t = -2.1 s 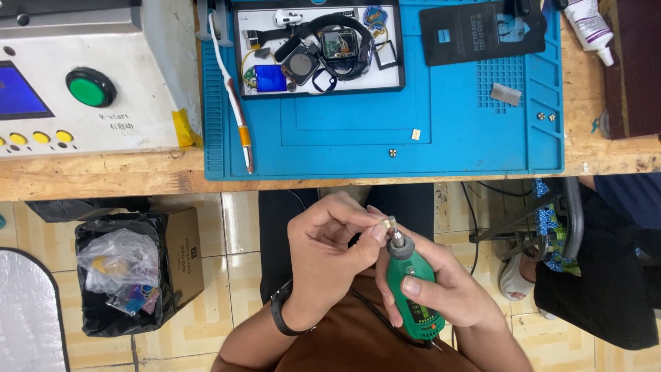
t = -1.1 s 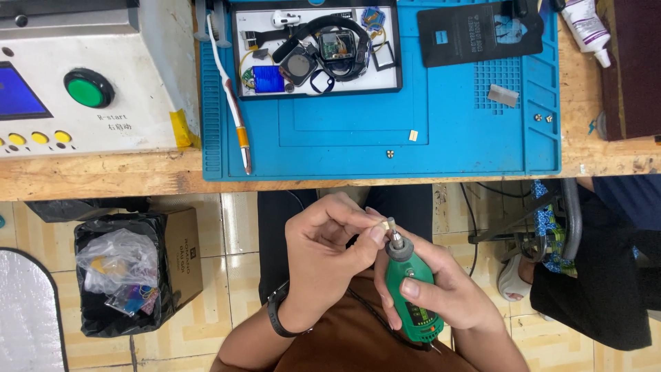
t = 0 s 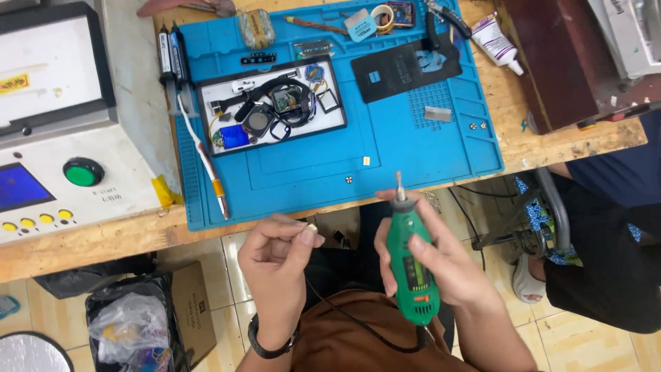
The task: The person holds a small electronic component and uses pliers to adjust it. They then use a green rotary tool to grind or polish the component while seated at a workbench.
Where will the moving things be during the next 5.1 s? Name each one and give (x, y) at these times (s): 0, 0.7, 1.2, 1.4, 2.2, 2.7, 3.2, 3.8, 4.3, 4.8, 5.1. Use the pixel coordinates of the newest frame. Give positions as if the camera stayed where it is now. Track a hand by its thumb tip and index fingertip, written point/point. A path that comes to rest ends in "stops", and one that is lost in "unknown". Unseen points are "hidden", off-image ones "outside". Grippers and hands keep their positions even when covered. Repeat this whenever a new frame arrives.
green rotary tool: (411, 258) (417, 132) (418, 131) (421, 133) (440, 210) (429, 210) (420, 208) (398, 227) (390, 236) (375, 255) (372, 258)
small gold chip: (312, 227) (332, 162) (352, 156) (353, 155) (396, 219) (387, 223) (381, 221) (328, 185) (327, 197) (340, 205) (345, 207)
left hand: (314, 229)/(307, 234) (332, 167)/(327, 166) (350, 158)/(347, 155) (352, 159)/(355, 147) (393, 223)/(391, 214) (386, 228)/(381, 225) (379, 224)/(371, 218) (327, 190)/(327, 184) (323, 204)/(324, 194) (337, 212)/(334, 205) (343, 211)/(336, 204)
right hand: (404, 245)/(375, 196) (414, 154)/(414, 65) (409, 160)/(417, 66) (416, 157)/(417, 68) (404, 220)/(423, 173) (393, 224)/(416, 183) (387, 222)/(407, 178) (403, 270)/(399, 159) (393, 276)/(386, 167) (365, 265)/(351, 192) (363, 267)/(347, 196)

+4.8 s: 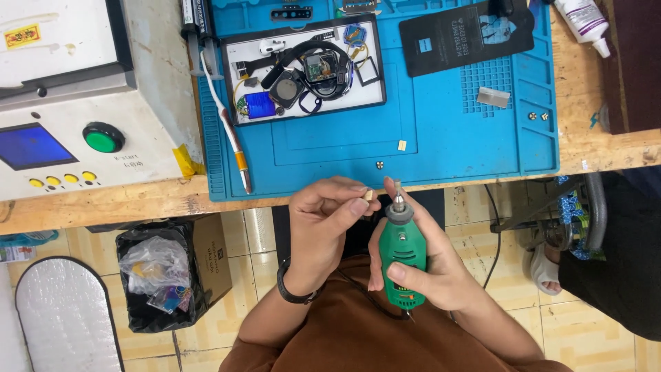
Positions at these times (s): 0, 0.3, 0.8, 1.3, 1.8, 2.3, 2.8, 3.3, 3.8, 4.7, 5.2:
green rotary tool: (402, 256) (398, 259) (404, 262) (403, 264) (402, 264) (402, 264) (399, 256) (419, 242) (458, 235) (454, 242) (444, 249)
small gold chip: (369, 194) (374, 197) (371, 203) (372, 202) (373, 201) (372, 199) (375, 191) (357, 177) (347, 166) stops
small gold chip: (402, 146) (402, 146) (402, 146) (402, 146) (402, 146) (402, 146) (402, 146) (402, 146) (402, 146) (398, 191) (395, 224)
left hand: (364, 201)/(363, 193) (371, 200)/(364, 193) (365, 204)/(365, 196) (366, 204)/(364, 196) (367, 203)/(363, 195) (366, 201)/(363, 195) (369, 193)/(365, 189) (354, 184)/(353, 177) (346, 162)/(352, 157) (405, 154)/(404, 159) (393, 229)/(399, 219)
right hand: (390, 267)/(383, 182) (388, 268)/(378, 186) (393, 275)/(373, 191) (392, 279)/(373, 194) (392, 278)/(372, 193) (391, 279)/(371, 194) (390, 267)/(373, 188) (408, 249)/(400, 174) (450, 228)/(450, 163) (446, 235)/(445, 163) (432, 254)/(435, 164)

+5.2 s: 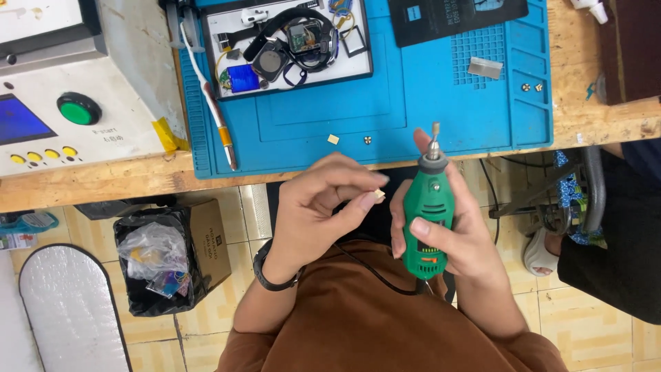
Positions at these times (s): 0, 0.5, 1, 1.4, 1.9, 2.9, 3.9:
green rotary tool: (429, 217) (410, 252) (401, 257) (396, 255) stops
small gold chip: (379, 193) (368, 190) stops
left hand: (376, 198)/(382, 186) (362, 196)/(366, 182) (359, 196)/(356, 185) (358, 194)/(356, 184) stops
right hand: (415, 222)/(422, 132) (399, 269)/(379, 183) (391, 275)/(372, 188) (388, 272)/(370, 186) stops

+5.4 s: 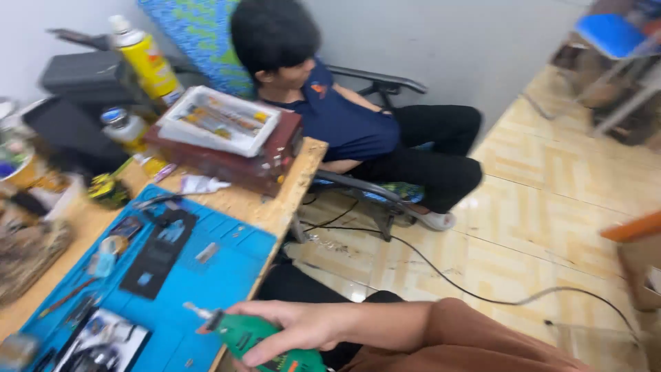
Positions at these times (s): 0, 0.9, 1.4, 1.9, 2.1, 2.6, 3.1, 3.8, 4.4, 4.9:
green rotary tool: (263, 344) outside outside outside outside outside outside (240, 322) (225, 284) (204, 275)
right hand: (254, 352)/(211, 323) outside outside outside outside outside outside (245, 361)/(203, 285) (200, 308)/(184, 250) (170, 295)/(168, 262)

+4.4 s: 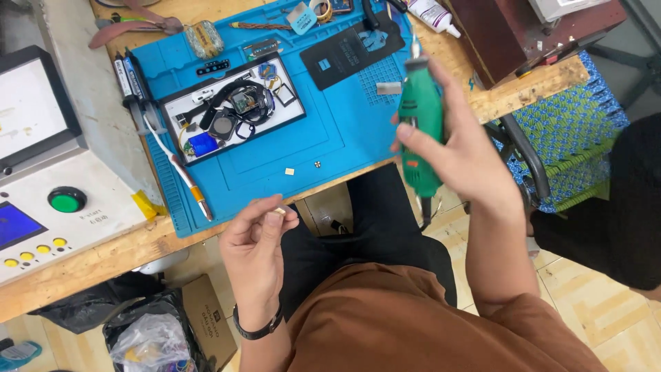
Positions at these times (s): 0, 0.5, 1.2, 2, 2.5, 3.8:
green rotary tool: (420, 126) (399, 101) (345, 90) (359, 104) (359, 104) (349, 94)
small gold chip: (280, 211) (263, 218) (294, 218) (348, 209) hidden hidden
left hand: (275, 215)/(275, 198) (256, 214)/(266, 217) (289, 217)/(289, 215) (341, 207)/(343, 203) (359, 217)/(353, 199) (264, 181)/(259, 178)
right hand: (399, 127)/(421, 59) (373, 92)/(383, 60) (338, 112)/(341, 54) (350, 213)/(346, 200) (357, 211)/(354, 187) (344, 119)/(361, 71)

